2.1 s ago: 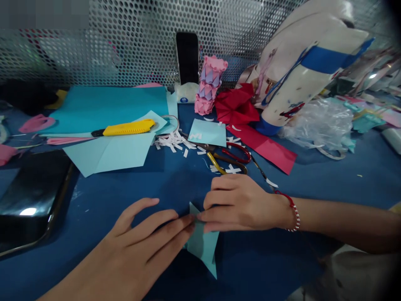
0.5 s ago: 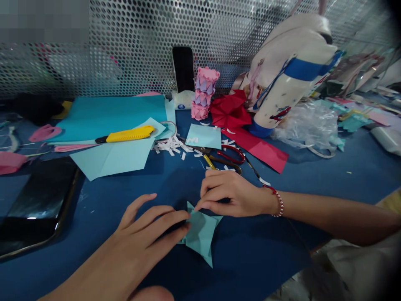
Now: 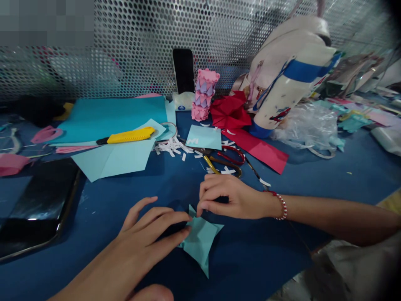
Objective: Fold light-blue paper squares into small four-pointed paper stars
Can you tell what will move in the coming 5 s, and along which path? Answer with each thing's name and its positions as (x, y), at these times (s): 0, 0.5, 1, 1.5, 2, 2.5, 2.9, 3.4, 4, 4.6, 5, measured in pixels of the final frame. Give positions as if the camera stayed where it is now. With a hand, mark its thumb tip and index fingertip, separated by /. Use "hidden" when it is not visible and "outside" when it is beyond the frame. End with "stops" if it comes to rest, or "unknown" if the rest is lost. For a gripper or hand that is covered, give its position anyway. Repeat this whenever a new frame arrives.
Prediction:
left hand: (181, 289)/(195, 235) (176, 266)/(191, 229) (179, 281)/(193, 227) (178, 281)/(194, 226) (176, 290)/(189, 229) (172, 283)/(192, 228) (177, 259)/(190, 226) (175, 270)/(190, 226) (177, 266)/(187, 220) (172, 259)/(189, 218) (172, 257)/(190, 219)

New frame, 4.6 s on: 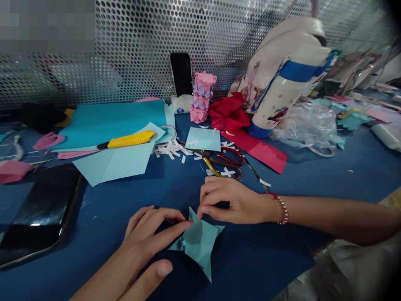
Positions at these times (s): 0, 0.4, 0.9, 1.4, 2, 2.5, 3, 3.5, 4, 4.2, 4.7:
left hand: (173, 263)/(190, 220) (173, 260)/(190, 221) (177, 254)/(191, 219) (182, 258)/(191, 219) (178, 265)/(193, 224) (175, 268)/(191, 225) (178, 275)/(188, 227) (180, 278)/(187, 228) (185, 281)/(186, 232) (183, 285)/(186, 229) outside/(193, 243)
right hand: (197, 213)/(199, 222) (197, 214)/(198, 222) (198, 213)/(199, 222) (198, 213)/(199, 221) (206, 221)/(199, 222) (207, 223)/(199, 221) (208, 230)/(201, 221) (208, 231)/(200, 221) (204, 234)/(207, 221) (203, 231)/(202, 220) (199, 221)/(192, 213)

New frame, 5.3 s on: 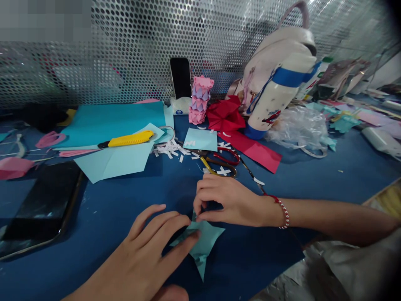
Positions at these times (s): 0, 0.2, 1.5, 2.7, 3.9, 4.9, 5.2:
left hand: (195, 292)/(200, 238) (197, 292)/(200, 236) (178, 254)/(196, 242) outside/(192, 235) outside/(195, 234) (174, 264)/(189, 230) (171, 258)/(188, 230)
right hand: (193, 220)/(198, 215) (191, 218)/(195, 216) (195, 231)/(207, 223) (197, 225)/(199, 224) (196, 218)/(193, 221) stops

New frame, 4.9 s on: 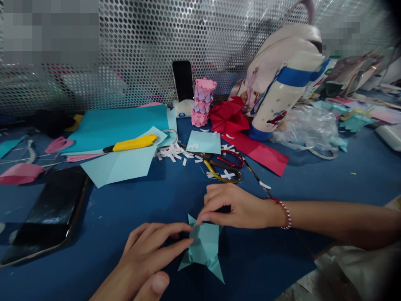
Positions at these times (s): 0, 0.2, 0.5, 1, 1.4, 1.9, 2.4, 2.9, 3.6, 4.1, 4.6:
right hand: (199, 222)/(195, 227) (199, 223)/(195, 228) (198, 222)/(196, 228) (198, 222)/(196, 229) (198, 222)/(196, 229) (198, 222)/(196, 228) (198, 222)/(196, 229) (198, 220)/(197, 227) (206, 229)/(198, 226) (200, 216)/(198, 223) (198, 219)/(197, 225)

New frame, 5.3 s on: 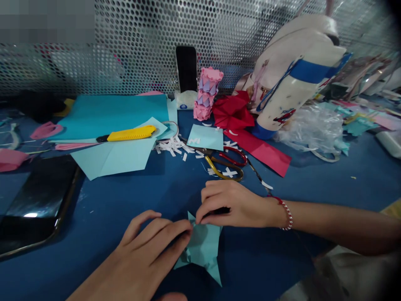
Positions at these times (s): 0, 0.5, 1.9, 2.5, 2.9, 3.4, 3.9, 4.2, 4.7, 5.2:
right hand: (198, 224)/(197, 226) (204, 219)/(198, 224) (204, 217)/(196, 224) (196, 227)/(191, 224) (199, 225)/(194, 228) (199, 220)/(196, 227) (208, 233)/(197, 232) (210, 251)/(201, 242) (212, 217)/(207, 226) (210, 219)/(209, 232)

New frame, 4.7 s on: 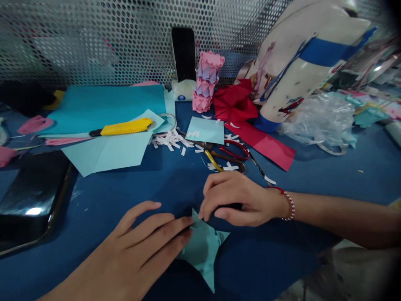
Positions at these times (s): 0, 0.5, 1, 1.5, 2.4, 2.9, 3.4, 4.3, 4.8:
left hand: (175, 268)/(194, 237) (189, 300)/(193, 234) (189, 300)/(194, 214) (192, 290)/(198, 215) outside/(196, 226) (182, 295)/(194, 226) outside/(192, 226) (177, 289)/(193, 226) (174, 299)/(191, 228)
right hand: (211, 216)/(207, 225) (210, 217)/(209, 230) (206, 210)/(204, 225) (206, 206)/(203, 223) (201, 207)/(202, 220) (213, 225)/(205, 220) (208, 225)/(211, 218) (210, 229)/(210, 218) (207, 225)/(208, 219)

